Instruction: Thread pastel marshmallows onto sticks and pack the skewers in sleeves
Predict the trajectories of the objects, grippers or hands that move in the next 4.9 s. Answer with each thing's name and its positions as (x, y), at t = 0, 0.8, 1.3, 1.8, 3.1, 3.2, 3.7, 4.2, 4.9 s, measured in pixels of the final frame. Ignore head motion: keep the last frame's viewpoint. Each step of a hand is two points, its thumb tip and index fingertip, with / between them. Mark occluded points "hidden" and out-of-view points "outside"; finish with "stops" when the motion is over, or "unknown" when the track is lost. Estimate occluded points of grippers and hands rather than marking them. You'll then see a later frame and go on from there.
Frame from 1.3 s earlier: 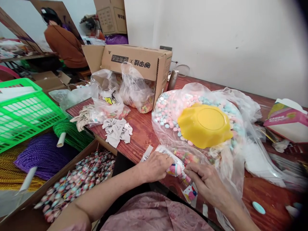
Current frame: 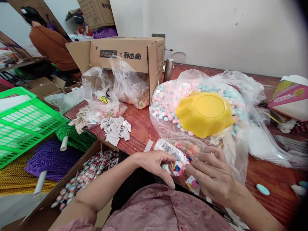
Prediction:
marshmallow skewer in printed sleeve: (174, 169) (177, 168) (175, 162) (174, 170) (185, 178) (183, 179) (178, 164) (176, 162) (174, 171)
left hand: (178, 194)/(175, 177) (182, 176)/(173, 172) (182, 167)/(174, 163) (172, 164)/(166, 170) (192, 176)/(187, 174) (194, 179)/(185, 182) (181, 158)/(179, 167) (176, 154)/(177, 164) (181, 155)/(178, 166)
right hand: (193, 171)/(186, 170) (194, 170)/(188, 173) (193, 164)/(188, 168) (186, 176)/(180, 177) (196, 173)/(198, 173) (196, 172)/(198, 172) (185, 161)/(182, 162) (181, 159)/(179, 155) (190, 160)/(185, 156)

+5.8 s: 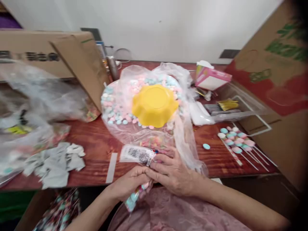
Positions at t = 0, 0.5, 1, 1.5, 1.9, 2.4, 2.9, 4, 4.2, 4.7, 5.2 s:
marshmallow skewer in printed sleeve: (138, 193) (159, 168) (158, 176) (158, 165) (143, 167) (143, 165) (149, 164) (147, 204) (146, 205) (154, 166) (153, 156)
gold twist tie: hidden hidden hidden (160, 153) (145, 160) (147, 155) (147, 159) (160, 184) hidden hidden hidden
left hand: (155, 174)/(147, 185) (165, 166)/(165, 173) (164, 165)/(163, 168) (160, 156)/(161, 162) (146, 163)/(150, 168) (144, 157)/(145, 166) (149, 161)/(152, 169) (161, 214)/(158, 204) (156, 226)/(162, 206) (152, 177)/(149, 175) (146, 153)/(155, 157)
right hand: (158, 176)/(150, 173) (199, 147)/(194, 150) (189, 143)/(188, 146) (171, 154)/(164, 154) (149, 158)/(144, 145) (150, 163)/(150, 159) (153, 164)/(153, 168) (168, 203)/(161, 206) (164, 202)/(165, 204) (163, 175)/(160, 183) (162, 157)/(156, 163)

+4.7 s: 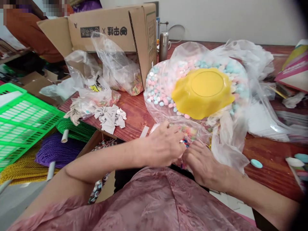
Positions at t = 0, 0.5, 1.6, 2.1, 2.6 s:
marshmallow skewer in printed sleeve: (183, 148) (186, 138) (187, 130) (153, 159) hidden
clear printed sleeve: (187, 162) (187, 162) (187, 162) (177, 156) (167, 150)
left hand: (179, 156)/(176, 153) (178, 133)/(185, 142) (185, 144)/(191, 138) (161, 157)/(163, 137) (132, 149)/(134, 142)
right hand: (190, 159)/(185, 164) (196, 143)/(188, 145) (192, 134)/(192, 141) (153, 149)/(154, 152) (180, 150)/(175, 152)

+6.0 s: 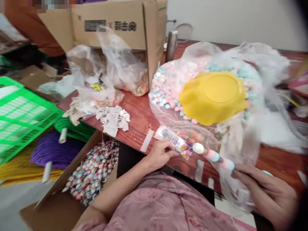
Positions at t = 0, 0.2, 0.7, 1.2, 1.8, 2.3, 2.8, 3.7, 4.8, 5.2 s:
pastel marshmallow skewer: (213, 156) (213, 154) (218, 165) (209, 165) (205, 171) (205, 171) (198, 172) (189, 167) (183, 162) (181, 161)
clear printed sleeve: (180, 151) (183, 153) (182, 154) (182, 156) (184, 161) (187, 164) (181, 166) (177, 161) (170, 158) (172, 158)
left hand: (180, 153)/(175, 154) (180, 154)/(175, 155) (177, 153)/(180, 158) (179, 155)/(179, 159) (182, 160)/(181, 164) (184, 163)/(186, 166) (187, 177)/(187, 160) (192, 172)/(188, 169) (179, 162)/(178, 159) (181, 161)/(180, 159)
right hand: (236, 175)/(233, 171) (238, 172)/(233, 168) (245, 185)/(239, 180) (235, 185)/(228, 182) (244, 192)/(229, 184) (237, 186)/(226, 183) (240, 189)/(228, 184) (212, 175)/(200, 176) (208, 171)/(202, 172) (199, 166)/(194, 169)

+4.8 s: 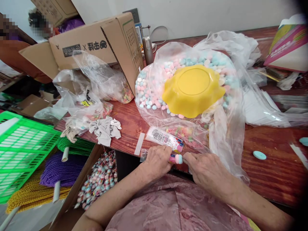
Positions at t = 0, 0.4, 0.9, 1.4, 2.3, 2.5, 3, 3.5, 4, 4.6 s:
pastel marshmallow skewer: (172, 158) (169, 157) (168, 158) (170, 161) (164, 144) (170, 146) (170, 152) (164, 157) (172, 164) (182, 171)
clear printed sleeve: (161, 157) (162, 157) (161, 157) (164, 160) (164, 144) (170, 146) (170, 155) (163, 161) (172, 166) (182, 171)
left hand: (170, 159)/(169, 156) (171, 158)/(169, 156) (167, 158)/(166, 156) (177, 165)/(174, 163) (166, 133)/(167, 138) (170, 138)/(173, 140) (170, 142)/(176, 151) (171, 140)/(173, 150) (177, 160)/(173, 168) (185, 171)/(183, 179)
right hand: (195, 162)/(189, 165) (185, 159)/(180, 163) (196, 158)/(192, 165) (181, 159)/(179, 165) (182, 143)/(185, 125) (174, 142)/(173, 142) (174, 140)/(171, 140) (179, 142)/(169, 139) (179, 158)/(182, 164) (191, 169)/(189, 177)

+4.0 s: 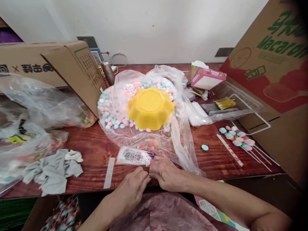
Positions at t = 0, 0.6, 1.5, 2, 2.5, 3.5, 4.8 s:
pastel marshmallow skewer: (145, 184) (156, 188) (140, 182) (154, 180) (149, 184) (140, 181) (141, 212)
clear printed sleeve: (145, 187) (156, 188) (139, 186) (153, 184) (148, 188) (140, 181) (138, 213)
gold twist tie: hidden hidden (174, 135) (165, 162) (159, 168) (140, 167) (152, 193)
left hand: (149, 178)/(147, 188) (158, 187)/(158, 196) (146, 169)/(147, 170) (164, 165)/(166, 165) (159, 170)/(159, 171) (144, 170)/(148, 176) (158, 211)/(154, 213)
right hand: (152, 174)/(155, 179) (162, 182)/(163, 191) (180, 140)/(177, 140) (168, 160)/(164, 163) (164, 165)/(160, 165) (148, 170)/(141, 166) (166, 205)/(157, 207)

